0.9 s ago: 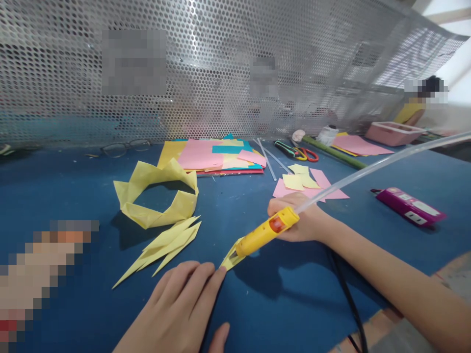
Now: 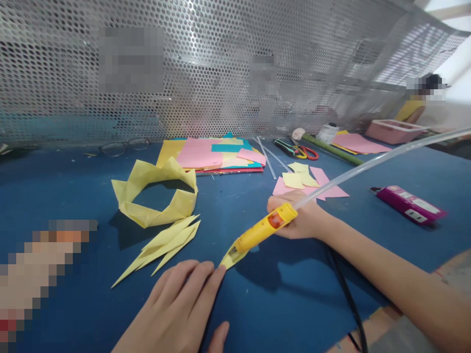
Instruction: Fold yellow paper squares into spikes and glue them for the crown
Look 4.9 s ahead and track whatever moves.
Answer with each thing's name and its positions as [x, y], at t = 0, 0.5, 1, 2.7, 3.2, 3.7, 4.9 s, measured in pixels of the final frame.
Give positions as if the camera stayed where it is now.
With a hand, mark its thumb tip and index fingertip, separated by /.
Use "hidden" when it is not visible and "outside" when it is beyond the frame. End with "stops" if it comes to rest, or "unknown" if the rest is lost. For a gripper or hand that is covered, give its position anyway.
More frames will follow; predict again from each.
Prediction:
yellow hot glue gun: [268, 227] [271, 228] [271, 226] [331, 168] [332, 171] [333, 175] [335, 179]
right hand: [268, 222]/[279, 223] [267, 223]/[279, 223] [267, 224]/[280, 222] [329, 179]/[333, 179] unknown

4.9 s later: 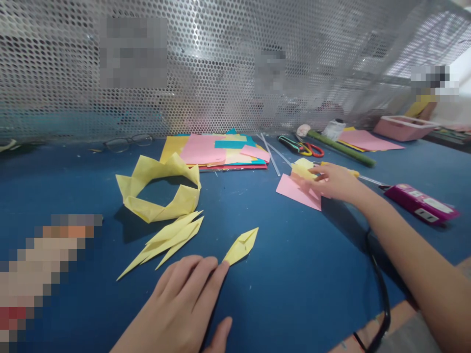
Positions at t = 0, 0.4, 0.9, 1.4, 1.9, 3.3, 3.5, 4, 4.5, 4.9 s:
pink paper square: [299, 192] [299, 192] [290, 190] [296, 193] [294, 186] [319, 191] stops
small yellow paper scrap: [302, 173] [307, 178] [313, 174] [304, 182] hidden [313, 176] stops
left hand: [223, 313]/[231, 268] [222, 314]/[230, 269] [226, 307]/[230, 264] [234, 316]/[235, 258] [224, 312]/[228, 269] [217, 314]/[228, 269] [225, 313]/[230, 267] [226, 309]/[231, 264] [236, 319]/[228, 274] [235, 320]/[239, 263]
right hand: [305, 177]/[306, 173] [302, 173]/[303, 172] [280, 191]/[271, 181] [290, 189]/[291, 189] [278, 188]/[277, 171] [244, 251]/[249, 251] [241, 251]/[248, 250] [240, 248]/[250, 248] [240, 247]/[249, 248] [242, 248]/[235, 250]

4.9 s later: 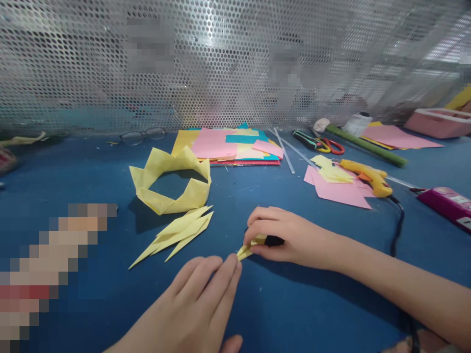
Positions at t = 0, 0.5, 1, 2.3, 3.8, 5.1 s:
folded yellow paper spike: [247, 250] [247, 250] [251, 246] [244, 249] [246, 248] [249, 231]
right hand: [253, 248]/[245, 249] [252, 248]/[248, 252] [247, 249]/[246, 255] [259, 253]/[248, 256] [262, 256]/[244, 254] [260, 180]/[253, 169]

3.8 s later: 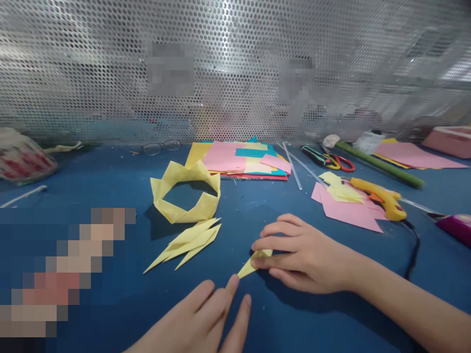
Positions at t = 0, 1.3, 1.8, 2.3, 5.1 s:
folded yellow paper spike: [252, 264] [255, 246] [248, 246] [240, 247] hidden
right hand: [268, 273]/[250, 270] [268, 198]/[262, 186] [251, 165]/[252, 158] [247, 158]/[248, 151] [288, 246]/[277, 254]

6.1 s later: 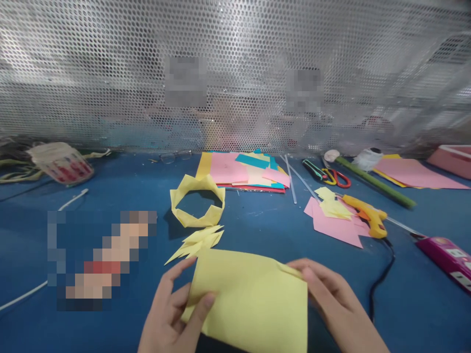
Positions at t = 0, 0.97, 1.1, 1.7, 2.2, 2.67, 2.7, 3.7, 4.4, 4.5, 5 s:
large yellow paper sheet: [250, 299] [246, 317] [249, 321] [265, 308] [264, 292] [262, 292] [262, 292] [265, 293] [265, 265] [266, 268] [274, 274]
left hand: [211, 284]/[200, 271] [226, 280]/[223, 297] [224, 282]/[220, 302] [249, 273]/[244, 281] [248, 265]/[243, 272] [249, 264]/[246, 274] [249, 263]/[246, 274] [246, 266]/[245, 277] [246, 229]/[238, 247] [247, 230]/[239, 243] [253, 239]/[243, 255]
right hand: [298, 267]/[279, 277] [263, 283]/[254, 277] [265, 284]/[255, 278] [279, 262]/[264, 260] [271, 250]/[257, 258] [272, 248]/[258, 256] [273, 248]/[258, 255] [272, 252]/[260, 256] [273, 257]/[266, 271] [286, 257]/[274, 279] [284, 270]/[285, 295]

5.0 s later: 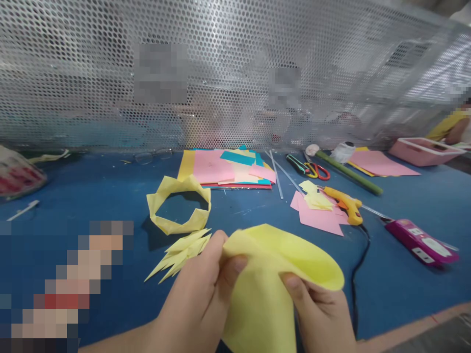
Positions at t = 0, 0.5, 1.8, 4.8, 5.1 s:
large yellow paper sheet: [266, 282] [253, 267] [265, 266] [256, 309] [253, 305]
left hand: [242, 249]/[232, 267] [237, 248]/[235, 193] [220, 248]/[233, 258] [235, 268]/[249, 275] [220, 276]/[229, 274]
right hand: [276, 275]/[279, 301] [275, 275]/[276, 314] [300, 272]/[291, 264] [288, 292]/[288, 269] [294, 268]/[276, 257]

